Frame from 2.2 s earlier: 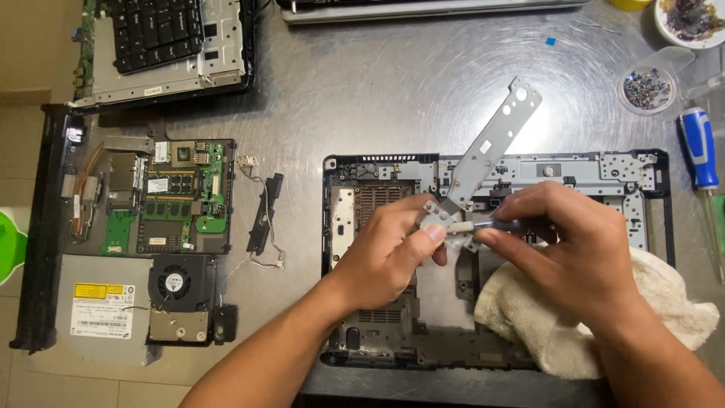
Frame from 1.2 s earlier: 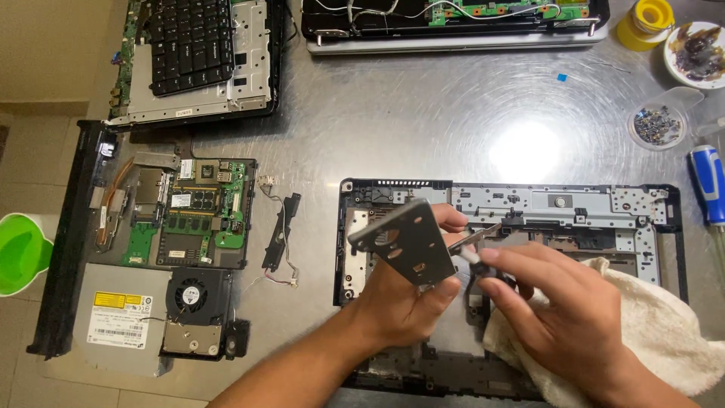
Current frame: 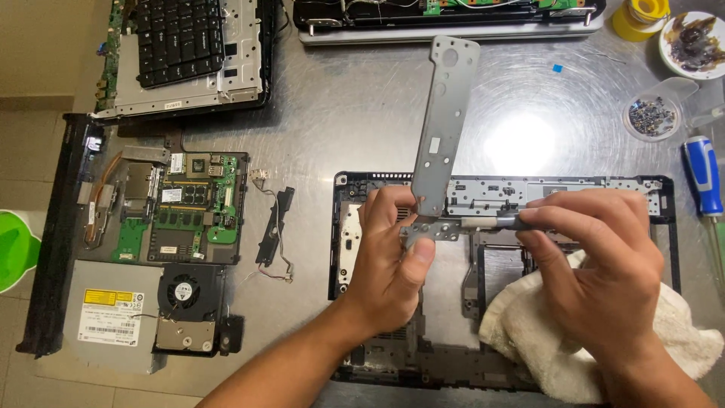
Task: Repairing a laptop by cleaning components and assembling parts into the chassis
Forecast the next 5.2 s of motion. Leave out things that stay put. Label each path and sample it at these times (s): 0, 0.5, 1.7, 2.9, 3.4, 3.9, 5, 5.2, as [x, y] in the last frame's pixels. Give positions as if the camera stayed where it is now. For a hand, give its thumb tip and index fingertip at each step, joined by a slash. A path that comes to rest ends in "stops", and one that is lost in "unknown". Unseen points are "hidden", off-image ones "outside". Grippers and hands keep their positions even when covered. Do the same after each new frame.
gray metal hinge bracket: [437, 153] [460, 166] [570, 336] [571, 350] [576, 350] [504, 190] [498, 209] [494, 212]
gray-handled cleaning tool with white tip: [510, 223] [502, 233] [525, 252] [526, 275] [520, 276] [542, 243] [517, 258] [512, 248]
left hand: [423, 241]/[446, 236] [440, 254]/[433, 248] [473, 260]/[458, 252] [475, 271]/[460, 260] [480, 284]/[461, 265] [459, 264]/[460, 250] [444, 252]/[440, 280] [446, 250]/[464, 264]
right hand: [520, 227]/[525, 220] [514, 236]/[517, 231] [553, 252]/[529, 255] [541, 279]/[532, 254] [538, 284]/[524, 257] [552, 254]/[551, 228] [519, 261]/[528, 243] [511, 252]/[527, 235]

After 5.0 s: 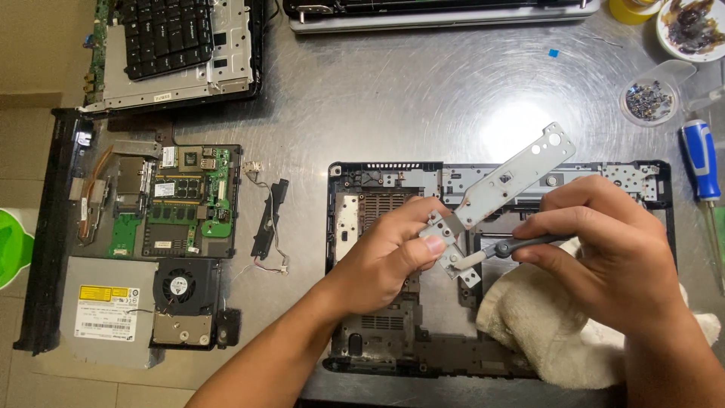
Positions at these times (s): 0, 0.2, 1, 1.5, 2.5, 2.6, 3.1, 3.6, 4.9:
gray metal hinge bracket: [493, 195] [490, 198] [490, 177] [505, 201] [501, 190] [504, 195] [493, 178] [465, 164] [522, 202]
gray-handled cleaning tool with white tip: [513, 245] [508, 235] [512, 224] [523, 230] [518, 228] [518, 227] [519, 238] [561, 210] hidden
left hand: [439, 239]/[436, 268] [441, 237]/[460, 251] [457, 238]/[478, 256] [462, 251]/[462, 273] [457, 243]/[443, 269] [457, 244]/[440, 270] [452, 236]/[440, 265] [426, 215]/[405, 254] [460, 268]/[445, 259]
right hand: [515, 247]/[524, 229] [507, 239]/[523, 221] [494, 234]/[521, 206] [491, 238]/[520, 212] [493, 237]/[525, 211] [492, 239]/[521, 211] [494, 249]/[519, 218] [544, 221]/[549, 206] [549, 201]/[557, 214]

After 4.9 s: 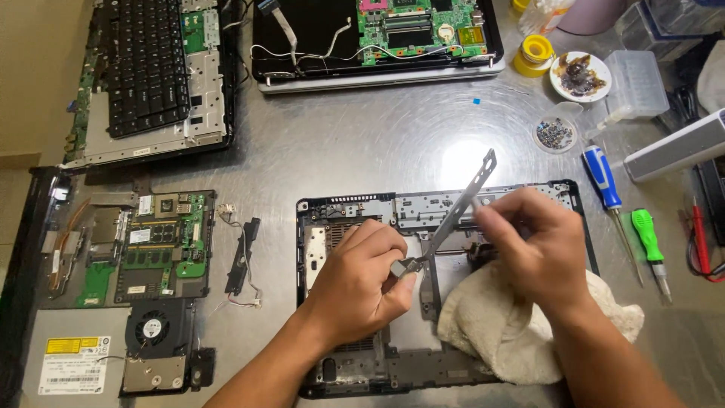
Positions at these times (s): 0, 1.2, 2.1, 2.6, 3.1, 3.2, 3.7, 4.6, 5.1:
gray metal hinge bracket: [453, 215] [483, 244] [439, 223] [421, 207] [439, 209] [440, 209] [443, 215] [401, 204] [389, 202]
gray-handled cleaning tool with white tip: hidden [562, 199] [541, 210] [480, 229] [429, 241] [447, 232] [483, 234] [562, 218] [527, 344]
left hand: [411, 276]/[398, 270] [422, 281]/[392, 265] [385, 242]/[381, 288] [379, 235]/[391, 263] [400, 258]/[403, 272] [400, 260]/[403, 275] [406, 263]/[410, 273] [352, 238]/[356, 276] [342, 237]/[366, 253]
right hand: [478, 214]/[485, 224] [511, 207]/[526, 209] [517, 208]/[507, 154] [457, 244]/[487, 205] [440, 247]/[454, 246] [452, 232]/[470, 238] [474, 212]/[493, 223] [520, 228]/[515, 192] [511, 363]/[500, 317]

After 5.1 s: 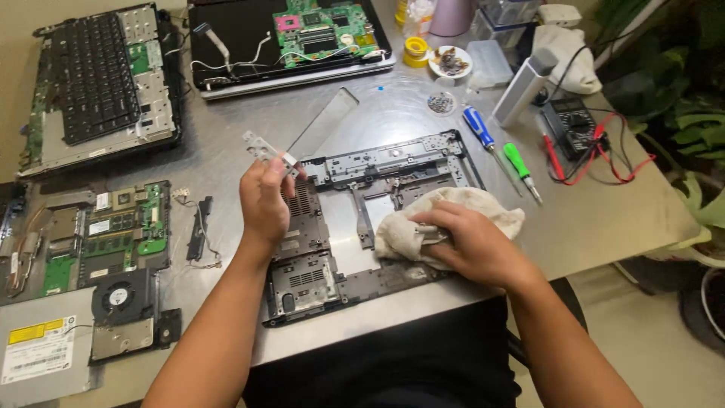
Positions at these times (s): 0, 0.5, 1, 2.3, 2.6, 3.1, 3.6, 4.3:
gray metal hinge bracket: [312, 134] [317, 140] [296, 138] [295, 175] [306, 188] [320, 222] [265, 210] [264, 222]
gray-handled cleaning tool with white tip: [436, 232] [709, 183] hidden hidden hidden hidden hidden hidden
off-white cloth: [442, 224] [629, 161] [569, 191] [552, 186] [552, 186] hidden hidden hidden
left hand: [279, 161]/[304, 183] [279, 165]/[298, 179] [261, 162]/[278, 179] [249, 175]/[265, 168] [266, 180]/[278, 197] [290, 199]/[284, 219] [220, 156]/[228, 173] [262, 185]/[250, 171]
right hand: [429, 251]/[414, 217] [644, 160]/[672, 149] [608, 168]/[602, 154] [489, 164]/[493, 163] [450, 158]/[447, 142] [293, 187]/[273, 188] [276, 175]/[269, 161] [286, 180]/[278, 170]

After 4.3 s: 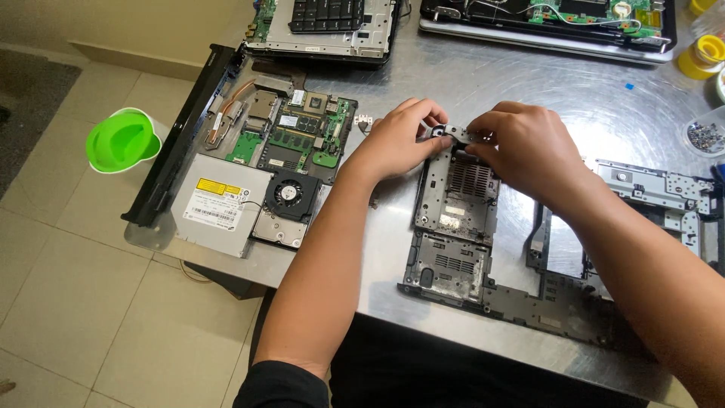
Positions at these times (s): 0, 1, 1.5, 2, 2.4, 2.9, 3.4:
left hand: [452, 143]/[444, 123] [437, 142]/[441, 125] [450, 133]/[448, 119] [452, 134]/[450, 118] [450, 126]/[446, 114] [446, 132]/[445, 114] [451, 133]/[447, 118]
right hand: [476, 148]/[472, 133] [471, 149]/[472, 134] [484, 158]/[486, 135] [486, 156]/[488, 148] [491, 158]/[491, 132] [483, 163]/[483, 142] [575, 173]/[582, 135]

